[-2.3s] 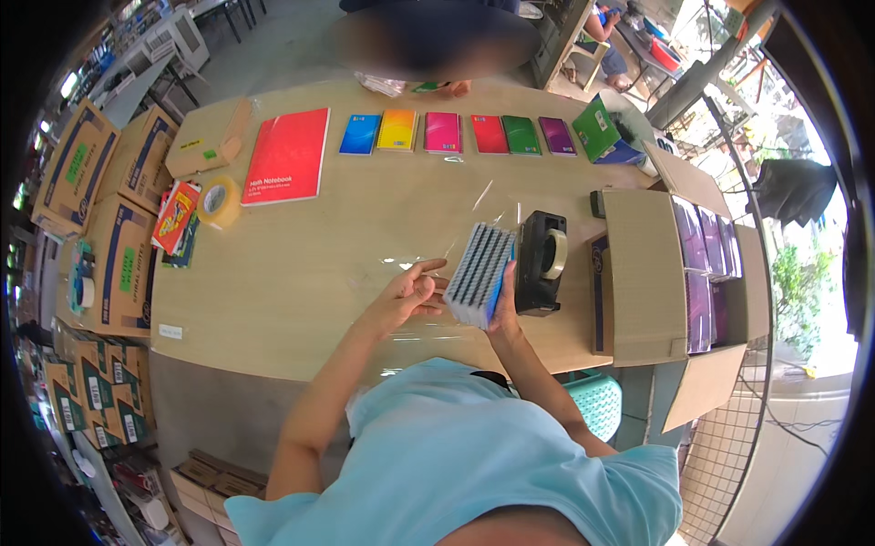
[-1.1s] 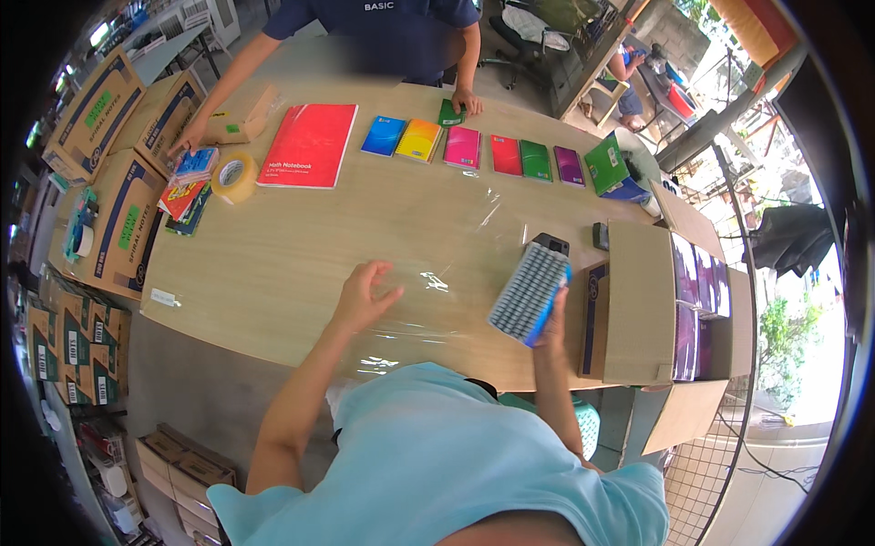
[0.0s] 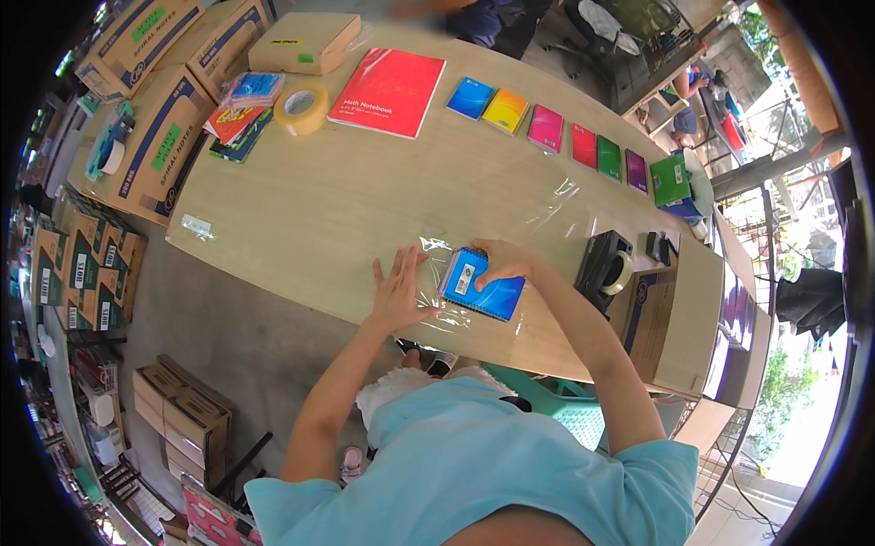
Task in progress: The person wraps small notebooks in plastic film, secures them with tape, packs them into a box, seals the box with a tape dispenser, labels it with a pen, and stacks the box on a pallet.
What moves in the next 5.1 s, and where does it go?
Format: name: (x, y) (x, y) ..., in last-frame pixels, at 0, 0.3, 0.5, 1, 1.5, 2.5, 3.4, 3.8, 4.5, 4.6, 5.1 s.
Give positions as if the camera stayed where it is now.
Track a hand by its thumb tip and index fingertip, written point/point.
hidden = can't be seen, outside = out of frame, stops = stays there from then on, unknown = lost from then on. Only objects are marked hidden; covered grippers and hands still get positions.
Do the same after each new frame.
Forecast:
stack of small spiral notebooks: (483, 285) (479, 278) (474, 274) (477, 273) (477, 273) (470, 276) (473, 276) (465, 273) (475, 268) (474, 267) (469, 270)
clear plastic film sheet: (462, 289) (460, 284) (459, 281) (462, 290) (486, 269) (474, 273) (484, 271) (480, 282) (486, 279) (483, 280) (476, 279)
right hand: (478, 291)/(469, 257) (472, 283)/(466, 251) (465, 284)/(467, 250) (461, 377)/(464, 344) (520, 312)/(519, 304) (467, 232)/(475, 246) (483, 235)/(477, 232) (471, 271)/(467, 269) (467, 279)/(468, 272) (466, 283)/(467, 275) (466, 298)/(467, 272)

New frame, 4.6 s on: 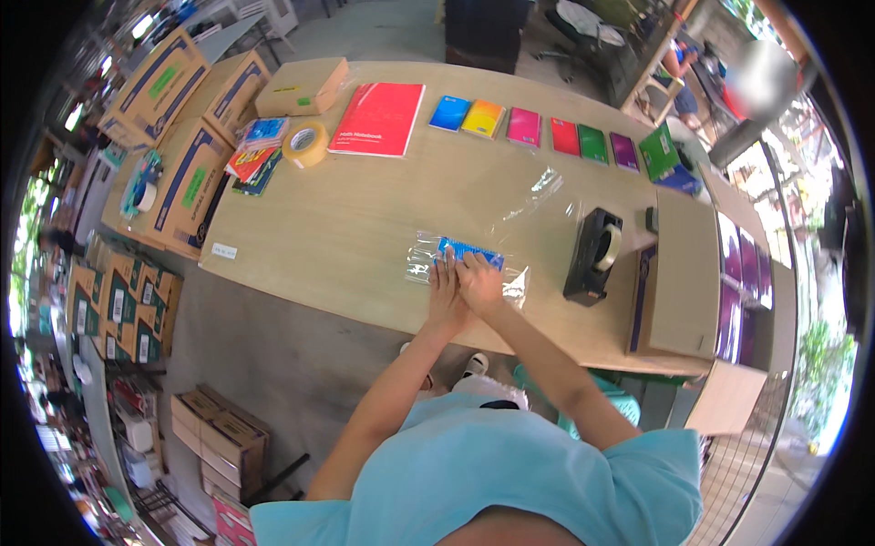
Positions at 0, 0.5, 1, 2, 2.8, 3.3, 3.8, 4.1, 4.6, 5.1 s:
stack of small spiral notebooks: (469, 262) (464, 265) (470, 269) (469, 268) (474, 267) (482, 280) stops
clear plastic film sheet: (468, 266) (463, 265) (470, 269) (469, 268) (471, 267) (482, 283) stops
left hand: (472, 297)/(462, 257) (432, 286)/(443, 266) (453, 288)/(458, 268) (452, 287)/(458, 269) (453, 290)/(452, 287) (483, 306)/(450, 258) (449, 310)/(469, 284) (429, 297)/(479, 290) (475, 308)/(476, 283) (482, 288)/(474, 280)
right hand: (460, 275)/(461, 268) (462, 289)/(459, 265) (503, 308)/(505, 292) (475, 260)/(498, 234) (466, 263)/(473, 225) (481, 299)/(506, 260) (511, 280)/(507, 276) (491, 275)/(483, 269) (481, 280)/(509, 219) (493, 285)/(524, 231)

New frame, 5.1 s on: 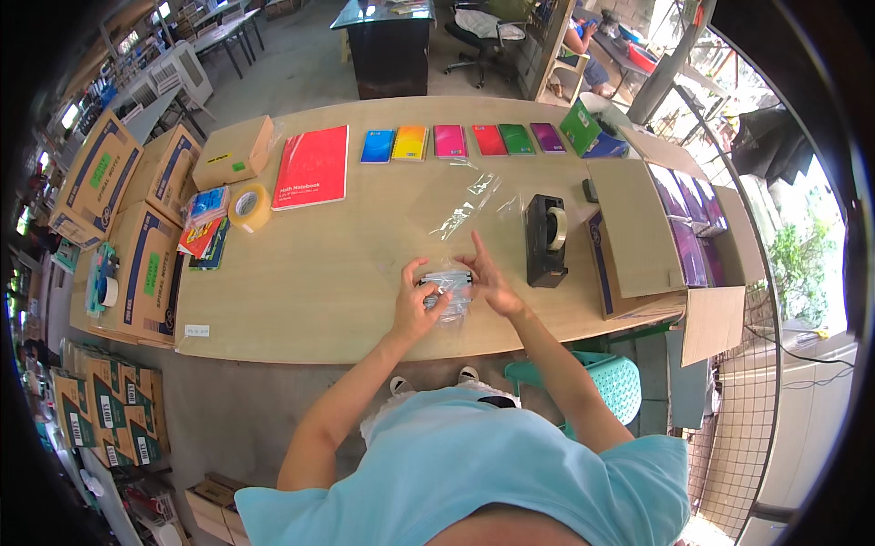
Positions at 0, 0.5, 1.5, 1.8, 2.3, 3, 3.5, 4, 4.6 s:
clear plastic film sheet: (446, 296) (446, 300) (449, 302) (448, 300) (466, 287) (449, 297) stops
left hand: (450, 299)/(440, 295) (444, 297)/(442, 281) (443, 298)/(441, 296) (444, 298)/(436, 280) (446, 318)/(423, 267) (443, 318)/(406, 265) (446, 316)/(410, 293) (441, 318)/(424, 297) (419, 352)/(455, 310)
right hand: (459, 294)/(472, 236) (463, 294)/(453, 289) (488, 292)/(482, 302) (460, 299)/(461, 320) (463, 316)/(461, 286) (484, 297)/(486, 258) (478, 313)/(470, 272) (484, 295)/(471, 297) (454, 294)/(444, 290)

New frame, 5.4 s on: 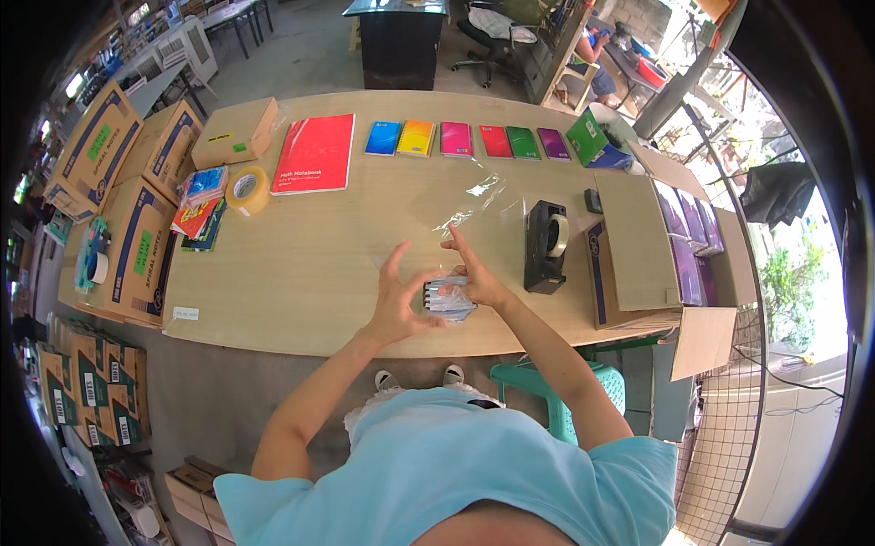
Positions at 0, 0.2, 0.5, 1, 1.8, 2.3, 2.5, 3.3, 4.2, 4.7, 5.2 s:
stack of small spiral notebooks: (448, 298) (448, 297) (446, 297) (451, 298) (447, 296) (455, 294) (449, 296) (457, 303) (480, 308) (721, 274) (713, 253)
clear plastic film sheet: (448, 299) (448, 298) (448, 298) (451, 294) (447, 296) (455, 294) (449, 296) (457, 303) (482, 315) (721, 274) (713, 253)
left hand: (444, 304)/(432, 275) (455, 314)/(445, 286) (454, 312)/(444, 299) (455, 300)/(442, 296) (450, 297)/(446, 283) (450, 295)/(449, 293) (447, 296)/(444, 296) (456, 309)/(448, 277) (466, 339)/(492, 300) (504, 294)/(489, 233) (444, 213)/(439, 191)
right hand: (440, 294)/(452, 226) (440, 295)/(452, 226) (441, 291)/(454, 228) (445, 278)/(450, 239) (456, 307)/(453, 294) (563, 259)/(558, 269) (552, 280)/(545, 288) (463, 310)/(465, 324) (514, 301)/(490, 298) (734, 280)/(735, 275) (713, 280)/(720, 264)

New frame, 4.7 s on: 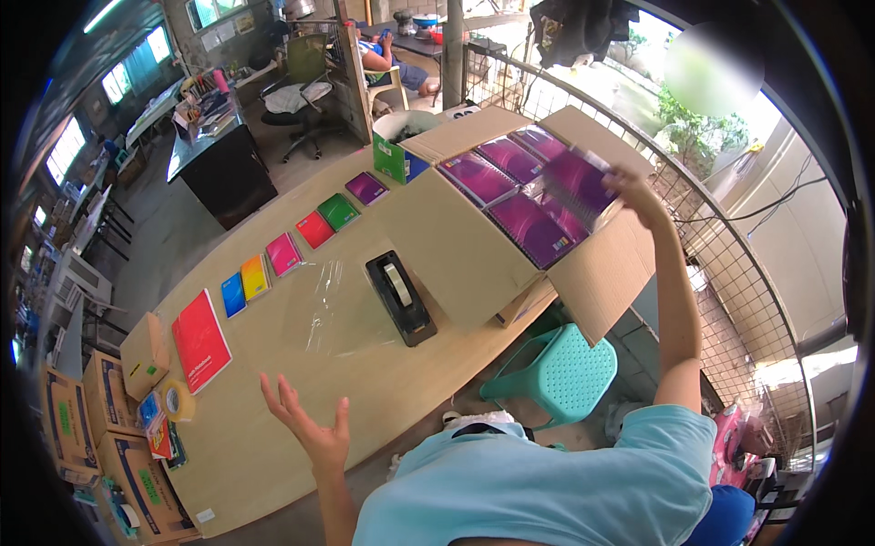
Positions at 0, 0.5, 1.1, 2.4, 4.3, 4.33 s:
stack of small spiral notebooks: (580, 184) (521, 198) hidden hidden hidden hidden
clear plastic film sheet: (580, 184) (521, 198) hidden hidden hidden hidden
small blue notebook: (234, 295) (234, 295) (233, 300) (254, 309) hidden hidden
small yellow notebook: (254, 277) (254, 277) (255, 274) (243, 300) hidden hidden
small pink notebook: (283, 254) (283, 254) (283, 254) (250, 276) hidden hidden
small red notebook: (314, 229) (314, 229) (314, 229) (314, 229) (304, 299) (315, 304)
small green notebook: (338, 212) (338, 212) (338, 212) (338, 212) (281, 292) (281, 297)
left hand: (342, 402)/(279, 377) (289, 345)/(273, 332) (239, 315)/(241, 295) (234, 304)/(240, 295) (267, 293)/(275, 282) (270, 296)/(280, 284)
right hand: (596, 179)/(597, 170) (539, 228)/(541, 200) (260, 282)/(274, 272) (255, 273)/(262, 260) (270, 282)/(262, 275) (269, 288)/(260, 282)

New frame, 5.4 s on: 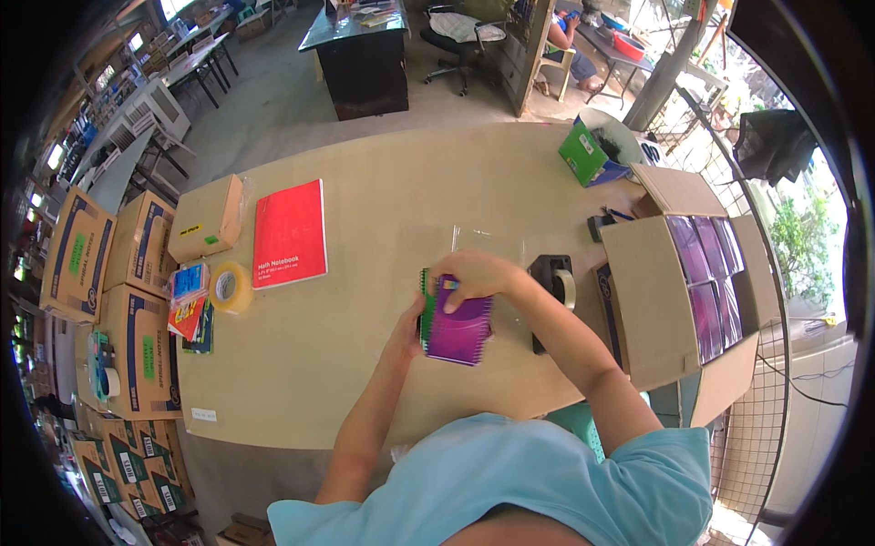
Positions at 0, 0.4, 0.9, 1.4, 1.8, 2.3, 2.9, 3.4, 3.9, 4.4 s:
clear plastic film sheet: (472, 259) (472, 259) (461, 291) (454, 390) (420, 385) (420, 385) (420, 385) (424, 383) (423, 382) (418, 386)
small blue notebook: hidden hidden (572, 371) (515, 359) (461, 386) (450, 394) (446, 395) (427, 377) (420, 371) (409, 391)
left hand: (427, 296)/(445, 291) (465, 414)/(477, 365) (492, 324)/(492, 300) (449, 426)/(455, 412) (467, 395)/(432, 348) (454, 409)/(420, 357) (449, 410)/(425, 363) (399, 414)/(345, 380) (402, 414)/(348, 381) (403, 439)/(406, 432)
right hand: (455, 314)/(435, 288) (525, 353)/(478, 373) (575, 384)/(552, 367) (520, 379)/(525, 338) (458, 403)/(466, 335) (453, 407)/(465, 344) (439, 405)/(456, 354) (415, 384)/(414, 348) (408, 380)/(406, 347) (425, 454)/(410, 422)

